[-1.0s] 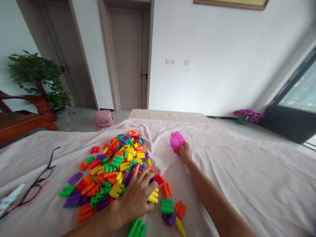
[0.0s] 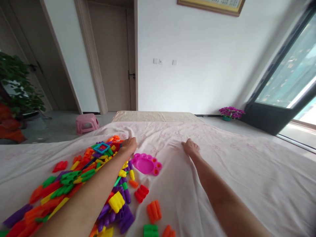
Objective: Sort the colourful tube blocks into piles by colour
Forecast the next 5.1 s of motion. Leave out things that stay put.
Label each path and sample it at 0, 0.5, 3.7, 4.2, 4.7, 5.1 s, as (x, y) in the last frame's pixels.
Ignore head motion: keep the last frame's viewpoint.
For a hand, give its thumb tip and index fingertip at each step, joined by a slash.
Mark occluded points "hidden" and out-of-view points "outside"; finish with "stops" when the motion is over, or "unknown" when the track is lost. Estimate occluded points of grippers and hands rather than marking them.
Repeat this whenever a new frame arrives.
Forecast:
pink paw-shaped plastic dish: (146, 165) (146, 165) (144, 143) (130, 152) (119, 148) (139, 151)
heap of colourful tube blocks: (81, 184) (81, 184) (92, 196) (98, 194) stops
left hand: (138, 145)/(136, 140) (137, 141)/(135, 138) (84, 168)/(92, 161) (64, 203)/(69, 179) (94, 168)/(95, 154) outside/(70, 196)
right hand: (184, 142)/(188, 142) (185, 139)/(186, 139) (147, 145)/(148, 139) (131, 157)/(131, 152) (118, 155)/(118, 149) (140, 152)/(139, 148)

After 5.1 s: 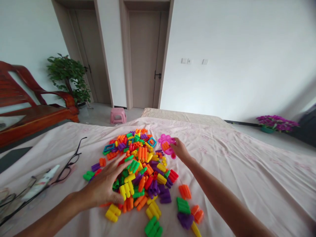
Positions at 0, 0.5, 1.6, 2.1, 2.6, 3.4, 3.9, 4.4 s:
pink paw-shaped plastic dish: (167, 145) (161, 151) (192, 194) (173, 154) (181, 155) (160, 143) stops
heap of colourful tube blocks: (136, 170) (136, 168) (135, 161) (134, 159) (134, 158) (132, 160) (135, 161) (136, 164)
left hand: (122, 199)/(130, 162) (134, 175)/(142, 158) (161, 220)/(164, 205) (168, 189)/(171, 178) (167, 178)/(169, 179) (155, 152)/(159, 145) (119, 141)/(115, 140) (133, 143)/(131, 140)
right hand: (171, 145)/(170, 141) (163, 155)/(162, 152) (197, 188)/(190, 183) (180, 155)/(178, 150) (186, 153)/(184, 151) (167, 145)/(165, 141) unknown

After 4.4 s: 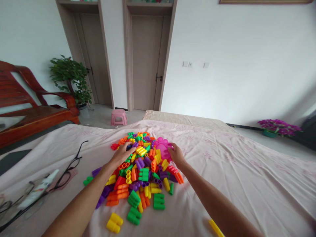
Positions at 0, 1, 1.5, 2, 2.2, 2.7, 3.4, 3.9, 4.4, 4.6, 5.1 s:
pink paw-shaped plastic dish: (163, 148) (184, 155) (183, 154) (184, 154) (184, 154) (178, 154) (170, 156) (161, 143) (192, 172) (185, 174) (176, 160)
heap of colourful tube blocks: (138, 170) (143, 170) (141, 171) (146, 171) (146, 175) (142, 175) (147, 178) (150, 181) (148, 177) (151, 175) (154, 177)
left hand: (136, 147)/(134, 144) (140, 134)/(140, 132) (147, 132)/(145, 135) (155, 140)/(153, 139) (157, 146)/(155, 148) (115, 176)/(116, 156) (147, 173)/(146, 151) (146, 155)/(148, 145) (128, 226)/(136, 174) (140, 216)/(143, 174) (155, 175)/(155, 155)
right hand: (167, 148)/(166, 145) (190, 154)/(189, 151) (189, 153)/(188, 151) (190, 153)/(189, 151) (190, 153)/(189, 151) (183, 153)/(182, 152) (169, 158)/(167, 157) (169, 146)/(166, 140) (196, 168)/(194, 166) (189, 172)/(186, 169) (176, 162)/(171, 158)

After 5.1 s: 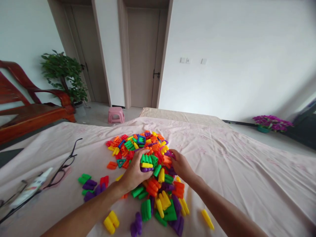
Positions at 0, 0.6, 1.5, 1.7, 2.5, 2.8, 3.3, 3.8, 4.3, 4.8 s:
pink paw-shaped plastic dish: (170, 156) (173, 135) hidden hidden (180, 143) (181, 149) stops
heap of colourful tube blocks: (148, 172) (144, 173) (146, 170) (147, 171) (145, 178) (147, 177) (149, 177) (151, 180) stops
left hand: (149, 170)/(149, 151) (118, 138)/(118, 136) (141, 136)/(143, 136) (144, 137)/(148, 136) (135, 127)/(137, 129) unknown
right hand: (170, 158)/(165, 154) (176, 135)/(176, 132) unknown

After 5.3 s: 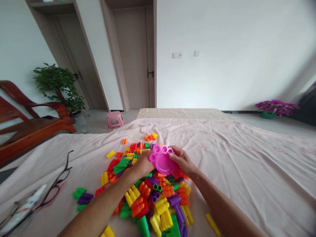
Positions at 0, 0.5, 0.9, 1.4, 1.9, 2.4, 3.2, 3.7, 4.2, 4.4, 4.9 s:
pink paw-shaped plastic dish: (163, 160) (170, 155) (175, 147) (172, 152) (168, 149) (192, 168) (156, 150) (181, 154) (179, 155) (189, 149) (193, 151)
heap of colourful tube blocks: (148, 186) (148, 186) (148, 186) (145, 185) (144, 187) (143, 183) (140, 179) (136, 175) (136, 170) (136, 168) (131, 167)
left hand: (161, 161)/(157, 166) (150, 162)/(149, 161) (117, 156)/(118, 152) (119, 160)/(118, 155) (124, 157)/(129, 147) outside/(156, 219) (140, 157)/(141, 146) outside/(190, 232) (149, 169)/(153, 164) (166, 179)/(168, 167) (182, 172)/(182, 169)
right hand: (170, 155)/(167, 152) (173, 150)/(171, 149) (181, 144)/(180, 146) (176, 149)/(176, 150) (174, 147)/(174, 149) (196, 165)/(197, 162) (162, 152)/(160, 150) (186, 154)/(186, 155) (185, 155)/(186, 156) (195, 151)/(195, 151) (198, 152)/(198, 152)

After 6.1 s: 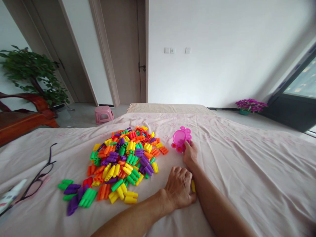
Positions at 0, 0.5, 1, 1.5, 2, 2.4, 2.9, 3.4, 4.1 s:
pink paw-shaped plastic dish: (181, 139) (180, 140) (178, 141) (176, 142) (175, 142) (175, 145) (159, 150) (146, 147) (168, 155)
heap of colourful tube blocks: (122, 160) (123, 160) (124, 161) (123, 160) (128, 156) (129, 158) (130, 159) (128, 165) (128, 166)
right hand: (185, 141)/(185, 142) (183, 142)/(183, 143) (182, 143)/(182, 143) (179, 143)/(180, 143) (178, 142)/(179, 143) (179, 144)/(179, 142) (162, 147)/(162, 144) (150, 145)/(149, 142) (172, 152)/(170, 147)

